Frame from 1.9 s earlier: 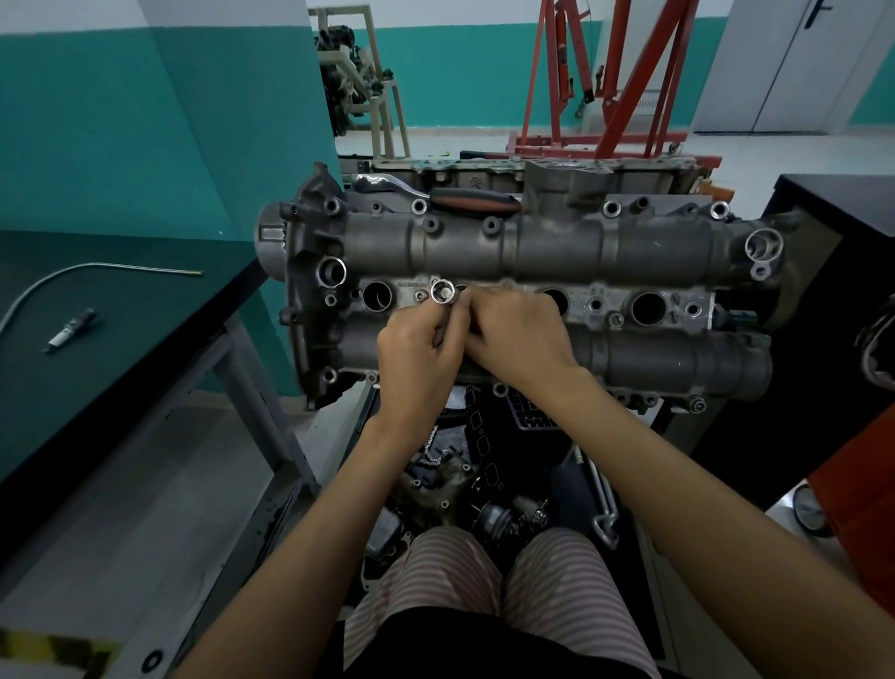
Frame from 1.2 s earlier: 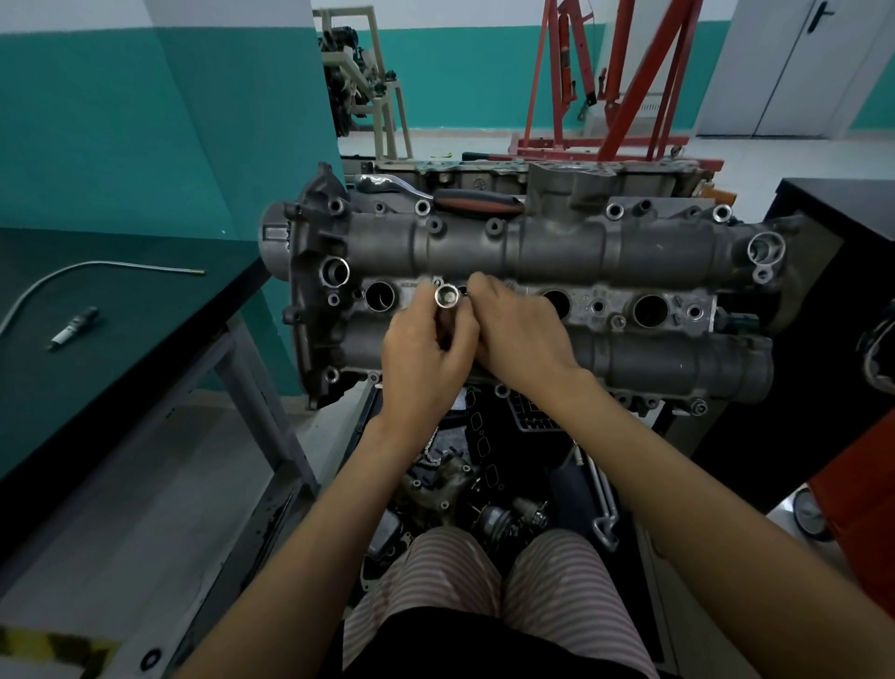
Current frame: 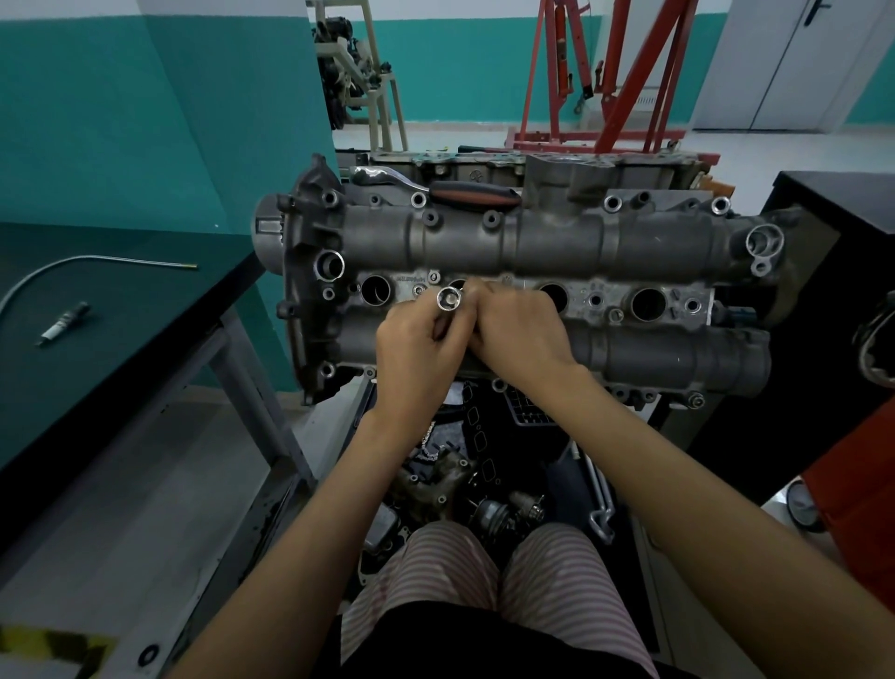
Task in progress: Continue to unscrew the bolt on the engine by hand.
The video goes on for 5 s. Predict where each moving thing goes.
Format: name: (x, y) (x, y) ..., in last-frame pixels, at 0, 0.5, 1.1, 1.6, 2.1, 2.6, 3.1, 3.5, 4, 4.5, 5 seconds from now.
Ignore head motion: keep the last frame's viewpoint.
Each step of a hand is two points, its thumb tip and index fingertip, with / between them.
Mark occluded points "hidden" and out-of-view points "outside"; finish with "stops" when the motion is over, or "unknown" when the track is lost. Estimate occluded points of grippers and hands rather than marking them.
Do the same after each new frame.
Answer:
chrome socket extension bar: (449, 301) (446, 298) (440, 297) (444, 291) (448, 296) (442, 291) (445, 291) (433, 322) (420, 319) (449, 283) (440, 283)
left hand: (464, 292)/(442, 331) (462, 292)/(446, 322) (456, 290)/(447, 321) (460, 288)/(445, 329) (468, 287)/(442, 328) (469, 275)/(434, 309) (451, 243)/(422, 316) (438, 261)/(412, 336) (414, 264)/(398, 331) (453, 259)/(439, 304) (472, 251)/(469, 285)
right hand: (451, 304)/(467, 290) (449, 303)/(468, 290) (451, 299)/(470, 293) (450, 301)/(469, 291) (450, 299)/(466, 295) (491, 293)/(487, 294) (441, 271)/(413, 294) (456, 268)/(435, 268) (454, 272)/(424, 286) (494, 283)/(473, 310) (495, 279)/(472, 302)

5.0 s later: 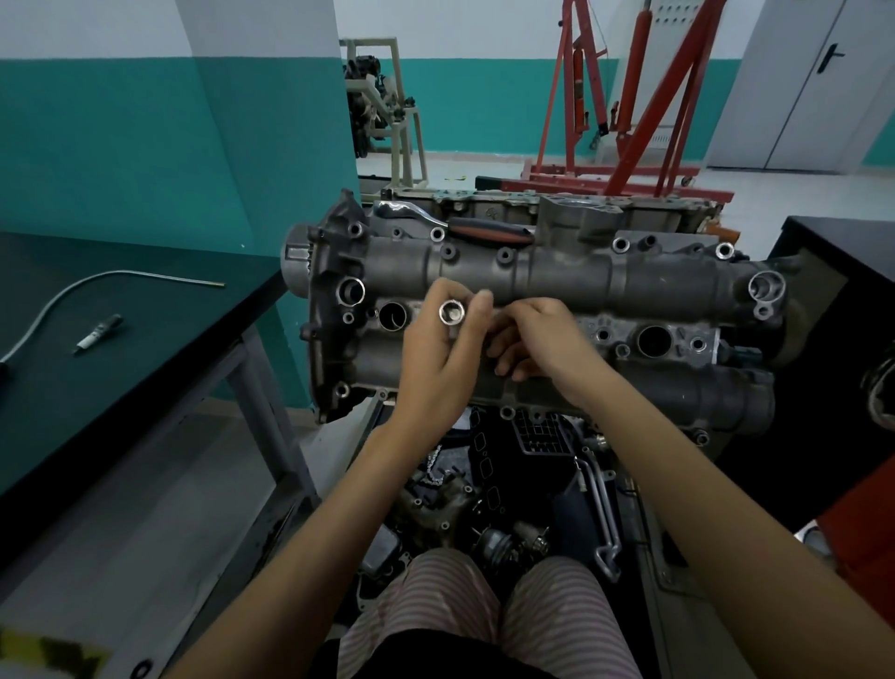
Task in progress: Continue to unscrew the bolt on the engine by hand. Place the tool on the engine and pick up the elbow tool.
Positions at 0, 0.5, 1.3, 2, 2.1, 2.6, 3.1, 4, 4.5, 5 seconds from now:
chrome socket extension bar: (454, 314) (460, 315) (469, 318) (467, 317) (469, 319) (471, 315) (469, 322) (427, 305) (370, 287) (461, 193)
left hand: (486, 287)/(482, 317) (464, 275)/(474, 321) (479, 333)/(477, 304) (488, 318)/(472, 317) (490, 321)/(474, 312) (487, 325)/(474, 307) (479, 341)/(476, 305) (409, 275)/(402, 342) (293, 244)/(315, 311) (404, 164)/(409, 187)
right hand: (507, 311)/(484, 332) (507, 312)/(485, 333) (471, 335)/(476, 319) (460, 326)/(480, 314) (464, 322)/(482, 314) (465, 319)/(480, 308) (470, 320)/(482, 309) (476, 324)/(446, 335) (458, 296)/(459, 321) (477, 184)/(498, 206)

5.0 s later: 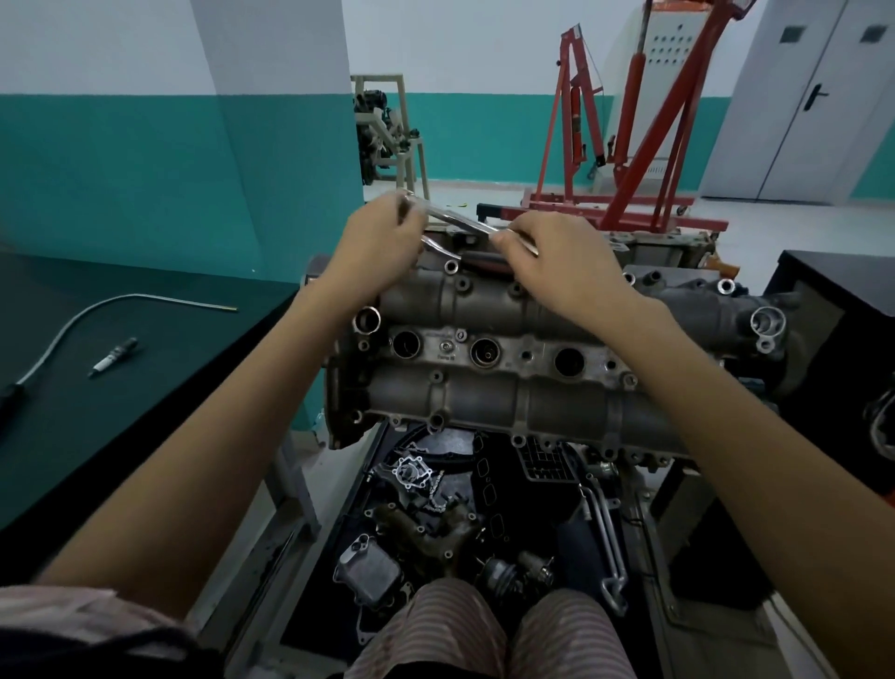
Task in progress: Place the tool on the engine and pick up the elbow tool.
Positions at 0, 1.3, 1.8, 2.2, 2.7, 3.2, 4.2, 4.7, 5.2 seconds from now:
chrome socket extension bar: (468, 224) (449, 234) stops
flexible magnetic pickup tool with black handle: (99, 302) (99, 302) (99, 302) (99, 302) (99, 302) (70, 308) (72, 79) (593, 19) (521, 112)
left hand: (421, 201)/(425, 222) (438, 223)/(421, 224) (438, 234)/(445, 216) (437, 239)/(446, 212) (284, 226)/(299, 212) outside (131, 209)/(155, 223) (436, 166)/(408, 219) (473, 230)/(459, 283)
right hand: (492, 222)/(510, 242) (468, 231)/(465, 236) (486, 228)/(487, 219) (476, 226)/(479, 220) (303, 201)/(318, 203) (113, 400)/(120, 414) (331, 263)/(365, 303) (612, 139)/(594, 226) (586, 191)/(600, 273)

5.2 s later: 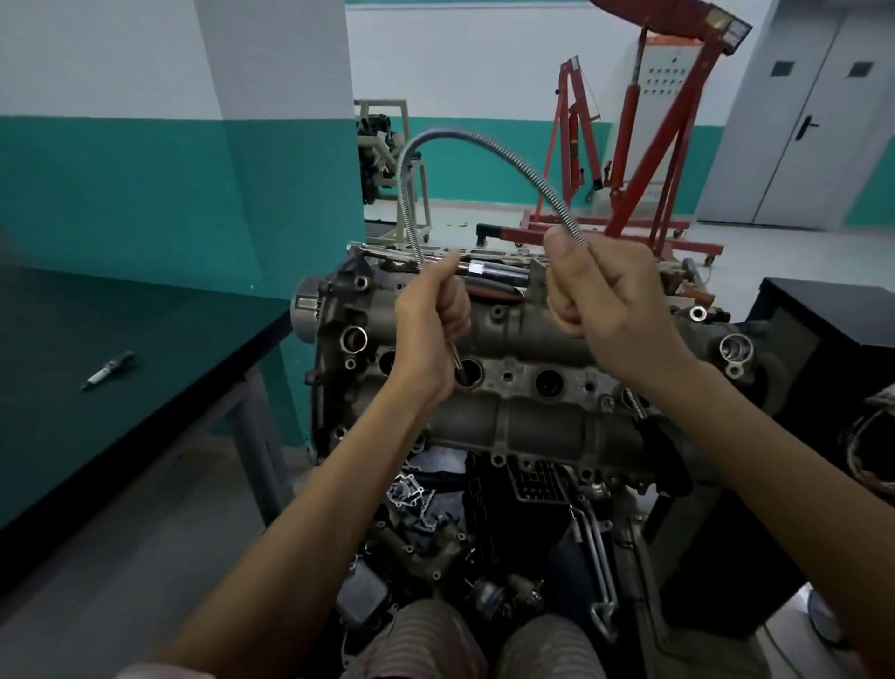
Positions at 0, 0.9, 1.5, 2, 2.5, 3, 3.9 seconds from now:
flexible magnetic pickup tool with black handle: (501, 148) (550, 361) (534, 318) (509, 273) (598, 217) (710, 128) (582, 173)
left hand: (454, 257)/(437, 308) (466, 311)/(456, 362) (442, 276)/(440, 334) (449, 257)/(471, 312) (493, 331)/(492, 326) (446, 316)/(458, 335) (473, 315)/(466, 345)
right hand: (548, 228)/(563, 303) (542, 371)/(598, 386) (561, 316)/(595, 384) (464, 266)/(508, 283) (520, 201)/(537, 262) (719, 88)/(708, 180) (581, 166)/(579, 185)

